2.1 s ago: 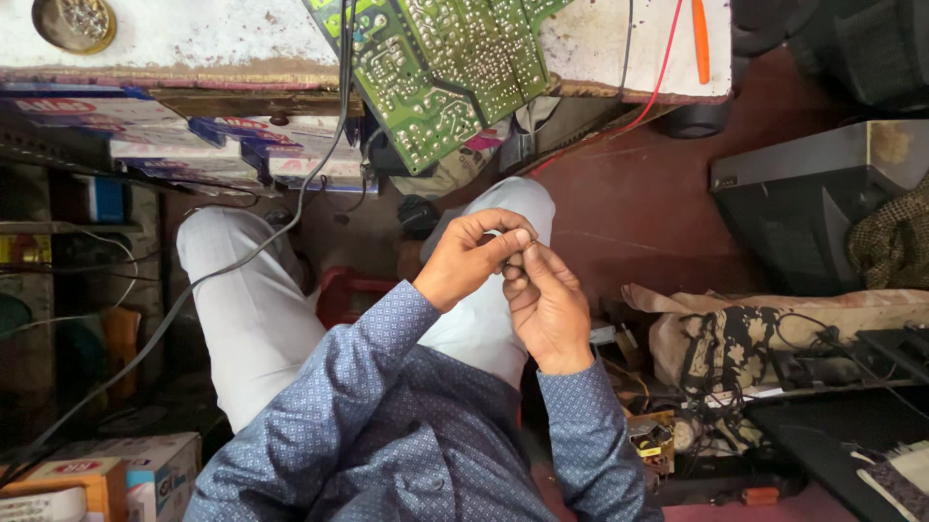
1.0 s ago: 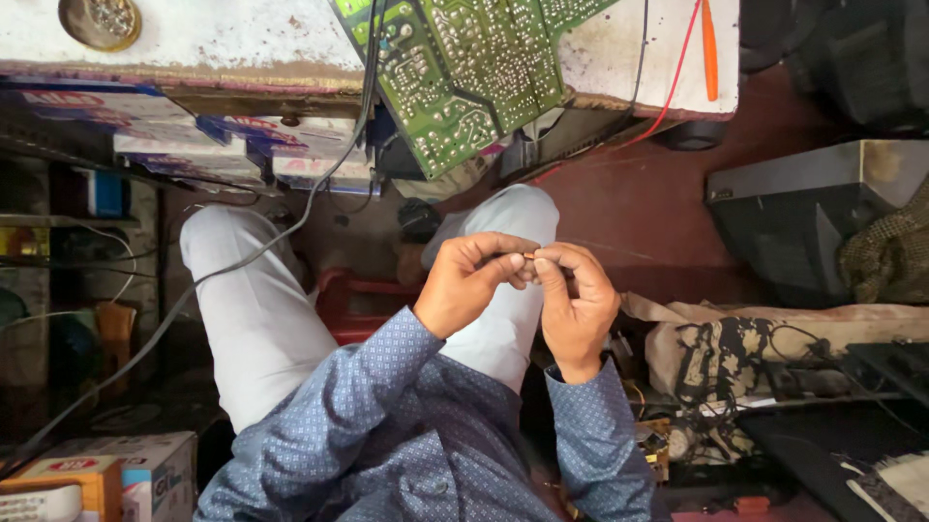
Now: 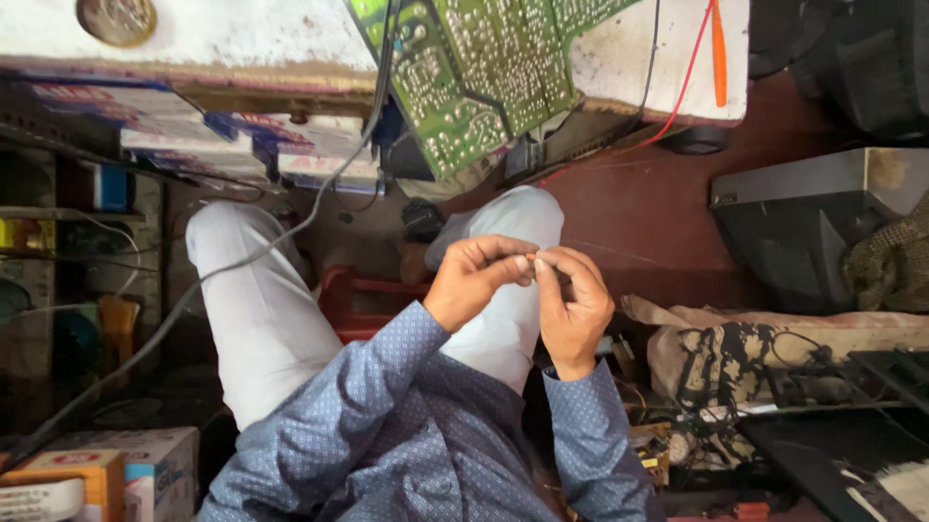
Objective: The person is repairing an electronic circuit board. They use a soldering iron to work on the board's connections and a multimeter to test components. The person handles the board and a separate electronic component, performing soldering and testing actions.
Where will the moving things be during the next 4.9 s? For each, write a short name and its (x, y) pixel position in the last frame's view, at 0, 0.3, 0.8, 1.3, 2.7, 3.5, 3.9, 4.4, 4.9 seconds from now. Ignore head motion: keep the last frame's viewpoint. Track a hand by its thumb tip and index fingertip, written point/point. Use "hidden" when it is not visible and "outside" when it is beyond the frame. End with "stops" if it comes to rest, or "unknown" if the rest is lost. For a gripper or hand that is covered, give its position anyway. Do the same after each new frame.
tiny orange electronic component: (530, 258) (537, 234) (551, 216) (572, 106) (540, 98) stops
left hand: (521, 265)/(530, 255) (530, 240)/(534, 225) (544, 221)/(545, 216) (533, 153)/(541, 143) (521, 140)/(536, 129) stops
right hand: (541, 264)/(545, 257) (546, 245)/(551, 227) (559, 227)/(563, 205) (581, 117)/(584, 97) (549, 105)/(546, 93) stops

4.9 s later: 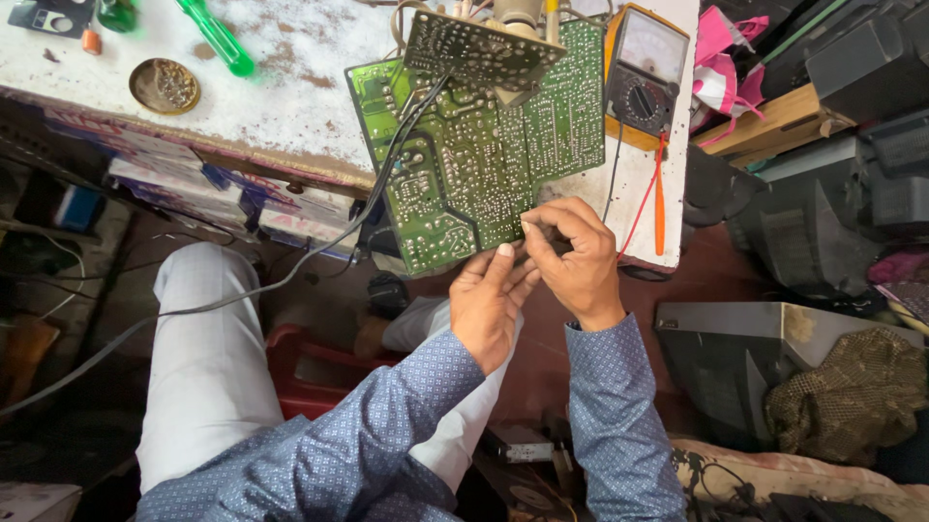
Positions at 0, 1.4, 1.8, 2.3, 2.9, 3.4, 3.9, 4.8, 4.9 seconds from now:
tiny orange electronic component: (523, 219) (542, 258) (540, 268) (534, 223) stops
left hand: (503, 250)/(516, 240) (533, 271)/(538, 253) (529, 275)/(535, 267) (515, 260)/(527, 245) stops
right hand: (530, 227)/(529, 215) (555, 258)/(552, 255) (554, 273)/(550, 268) (542, 231)/(541, 218) stops

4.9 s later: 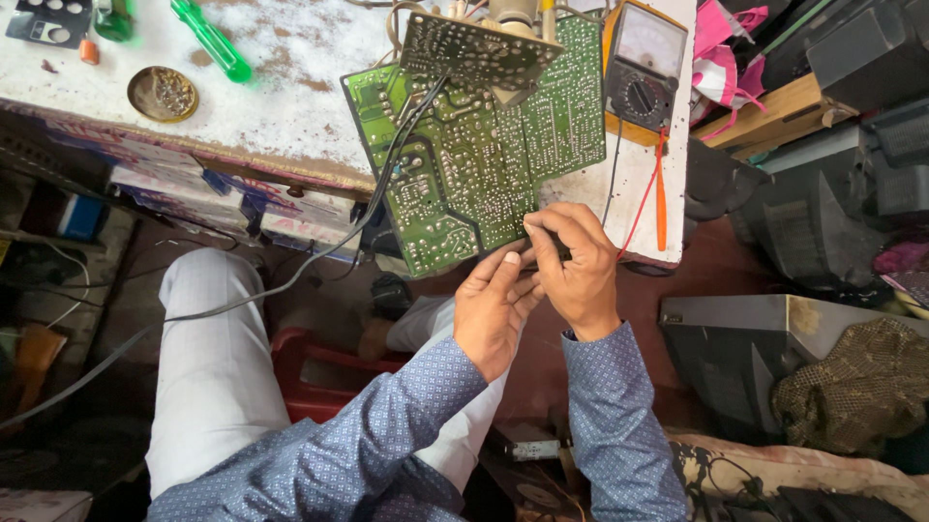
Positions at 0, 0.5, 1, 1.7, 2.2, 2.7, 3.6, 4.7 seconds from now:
tiny orange electronic component: (525, 220) (525, 220) (526, 219) (535, 218) (534, 218) (537, 217) hidden (296, 97)
left hand: (510, 257)/(524, 242) (512, 257)/(526, 242) (511, 260)/(526, 242) (496, 320)/(512, 302) (429, 334)/(452, 322) (321, 315)/(344, 298) outside (48, 193)/(52, 197)
right hand: (535, 227)/(534, 214) (535, 227)/(535, 213) (535, 228)/(535, 214) (539, 227)/(542, 217) (540, 223)/(543, 213) (545, 220)/(547, 214) (295, 106)/(302, 89) (543, 325)/(547, 315)

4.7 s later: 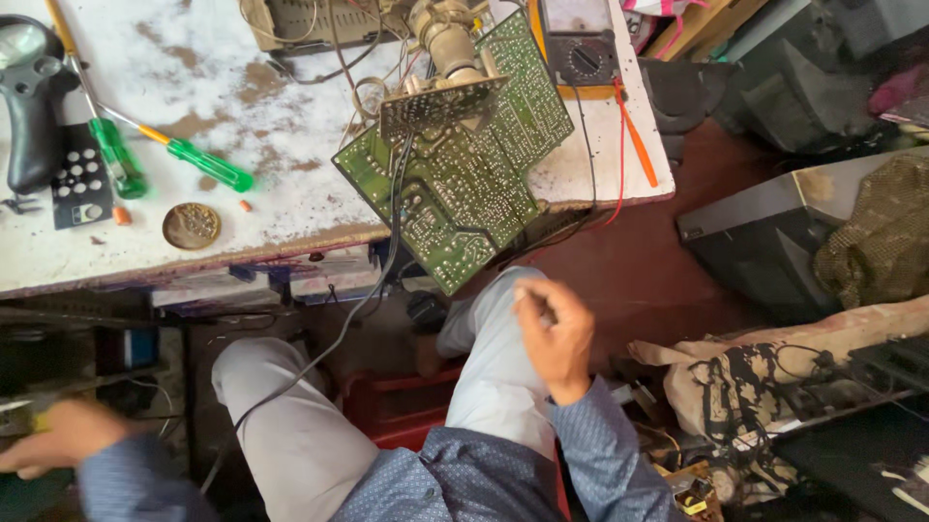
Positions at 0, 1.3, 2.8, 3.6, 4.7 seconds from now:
green circuit board: (457, 171) (427, 171) (483, 162) (441, 177) (422, 165)
yellow soldering iron: outside outside outside (38, 362) (595, 258)
left hand: (63, 399)/(68, 400) (488, 241)/(488, 222) (448, 238)/(463, 224) (498, 248)/(503, 240) (485, 233)/(476, 223)
right hand: (522, 292)/(521, 283) (550, 240)/(548, 228) (174, 402)/(132, 386) (68, 379)/(135, 360) (614, 248)/(595, 244)

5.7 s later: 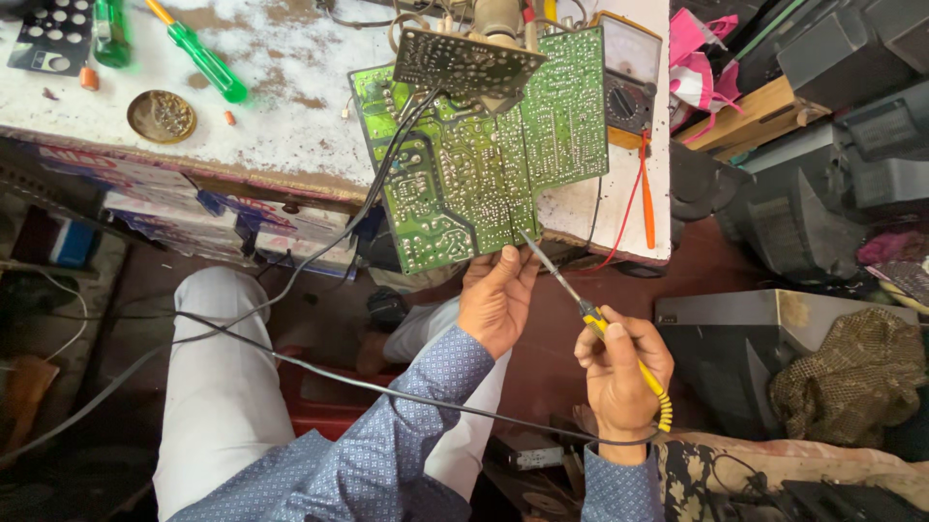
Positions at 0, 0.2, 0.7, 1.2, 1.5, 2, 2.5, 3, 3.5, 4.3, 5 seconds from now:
green circuit board: (476, 160) (476, 160) (477, 164) (476, 160) (495, 142) (516, 156) (497, 166) (503, 171) stops
yellow soldering iron: (601, 328) (600, 333) (601, 349) (632, 315) (558, 318) (244, 185) (596, 308) (630, 348) (629, 344) (623, 353) (627, 369)
left hand: (511, 249)/(505, 232) (509, 251)/(504, 234) (513, 253)/(507, 236) (512, 253)/(510, 239) (513, 246)/(523, 246) (535, 247)/(533, 250) (534, 257)/(535, 244) stops
right hand: (615, 330)/(605, 315) (611, 333)/(603, 318) (600, 346)/(599, 329) (654, 319)/(632, 313) (581, 310)/(556, 290) (213, 170)/(221, 162) (596, 299)/(593, 284) (633, 346)/(629, 329) (621, 341)/(622, 323) (609, 342)/(615, 327) (599, 343)/(605, 324)

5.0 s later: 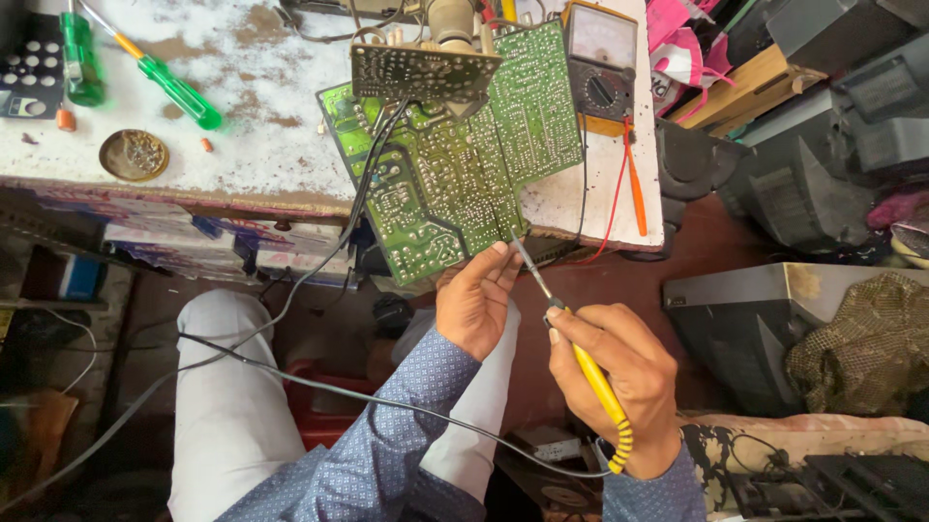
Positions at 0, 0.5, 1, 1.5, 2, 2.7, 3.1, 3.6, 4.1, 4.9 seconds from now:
yellow soldering iron: (581, 357) (598, 302) (601, 334) (586, 343) (589, 341) (587, 329) (584, 336) (584, 337) (582, 339) (554, 340)
left hand: (498, 248)/(492, 236) (496, 251)/(492, 235) (495, 251)/(491, 238) (494, 251)/(490, 235) (494, 250)/(493, 239) (489, 252)/(488, 241) (495, 255)/(493, 235) (496, 254)/(494, 237) (496, 255)/(496, 241) (499, 252)/(511, 246)
right hand: (557, 332)/(559, 311) (617, 297)/(601, 289) (602, 332)/(600, 314) (575, 335)/(579, 318) (582, 334)/(582, 318) (603, 323)/(590, 312) (600, 324)/(582, 326) (604, 331)/(586, 327) (600, 329)/(579, 334) (580, 336)/(552, 337)

